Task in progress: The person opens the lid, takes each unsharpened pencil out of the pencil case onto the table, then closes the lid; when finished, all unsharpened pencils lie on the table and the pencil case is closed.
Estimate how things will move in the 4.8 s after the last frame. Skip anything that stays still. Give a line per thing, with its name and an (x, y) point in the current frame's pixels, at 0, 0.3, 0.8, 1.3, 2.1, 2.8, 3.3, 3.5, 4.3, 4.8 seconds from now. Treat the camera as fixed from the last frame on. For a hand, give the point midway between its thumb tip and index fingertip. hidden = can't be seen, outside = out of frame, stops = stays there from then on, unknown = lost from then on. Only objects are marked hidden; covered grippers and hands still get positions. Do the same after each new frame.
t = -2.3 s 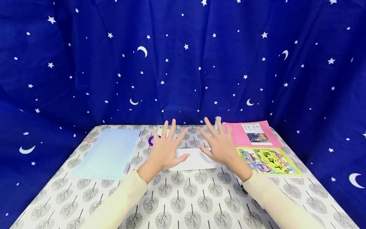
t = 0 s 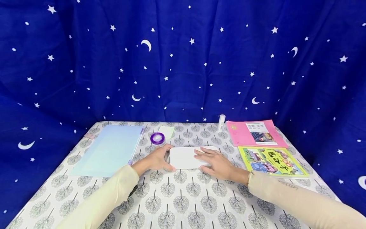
white pencil case lid: (193, 157) (193, 157) (192, 156) (192, 154) (194, 147) (194, 140) (194, 138) stops
right hand: (202, 162) (203, 162) (203, 161) (206, 159) (208, 149) (219, 140) (219, 142) (218, 147) (219, 153) (221, 153)

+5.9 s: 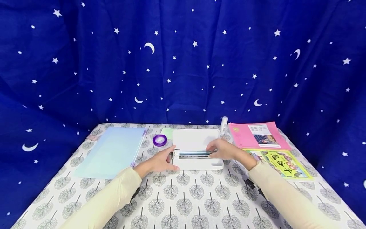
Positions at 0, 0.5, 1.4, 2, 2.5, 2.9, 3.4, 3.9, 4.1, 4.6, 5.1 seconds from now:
light teal pencil: (197, 153) (197, 153) (198, 152) (198, 152) (200, 155) (201, 165) (199, 175) (198, 176) (198, 177) stops
right hand: (213, 155) (211, 156) (211, 153) (211, 154) (215, 158) (217, 167) (215, 175) (214, 176) (214, 178) (214, 179) (212, 169)

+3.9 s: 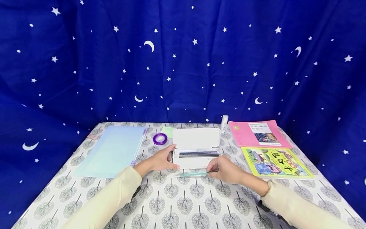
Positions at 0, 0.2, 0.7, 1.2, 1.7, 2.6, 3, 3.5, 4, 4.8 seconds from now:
blue-gray pencil: (198, 153) (198, 153) (198, 153) (198, 153) (198, 153) (195, 153) (196, 153) (197, 152) (199, 154) (200, 170)
right hand: (214, 175) (214, 177) (215, 178) (212, 168) (209, 159) (202, 155) (203, 155) (203, 155) (206, 155) (208, 172)

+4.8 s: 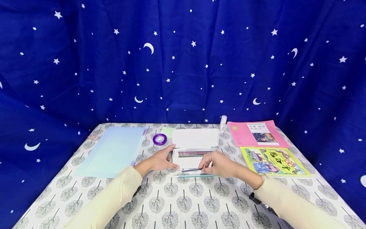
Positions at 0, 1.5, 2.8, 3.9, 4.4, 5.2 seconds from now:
right hand: (207, 171) (204, 178) (203, 159) stops

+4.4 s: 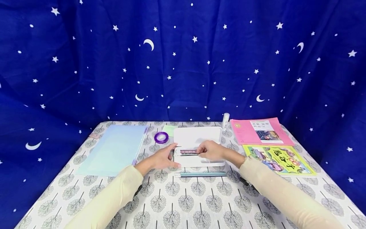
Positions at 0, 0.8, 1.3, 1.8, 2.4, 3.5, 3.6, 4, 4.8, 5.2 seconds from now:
dark green pencil: (197, 155) (198, 154) (198, 153) (200, 152) (204, 166) (200, 171) stops
right hand: (204, 155) (205, 157) (204, 155) (205, 155) (210, 168) (206, 174) (206, 173) (206, 173) (205, 159) (206, 156)

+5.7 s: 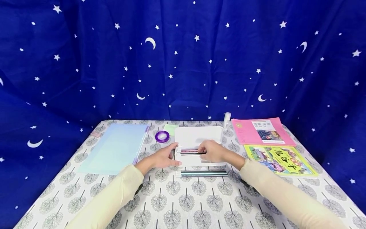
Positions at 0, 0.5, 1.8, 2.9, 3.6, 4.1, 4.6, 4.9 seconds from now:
black pencil: (199, 153) (199, 153) (200, 151) (203, 172) (202, 177) stops
right hand: (205, 155) (204, 156) (204, 154) (210, 174) (207, 178) stops

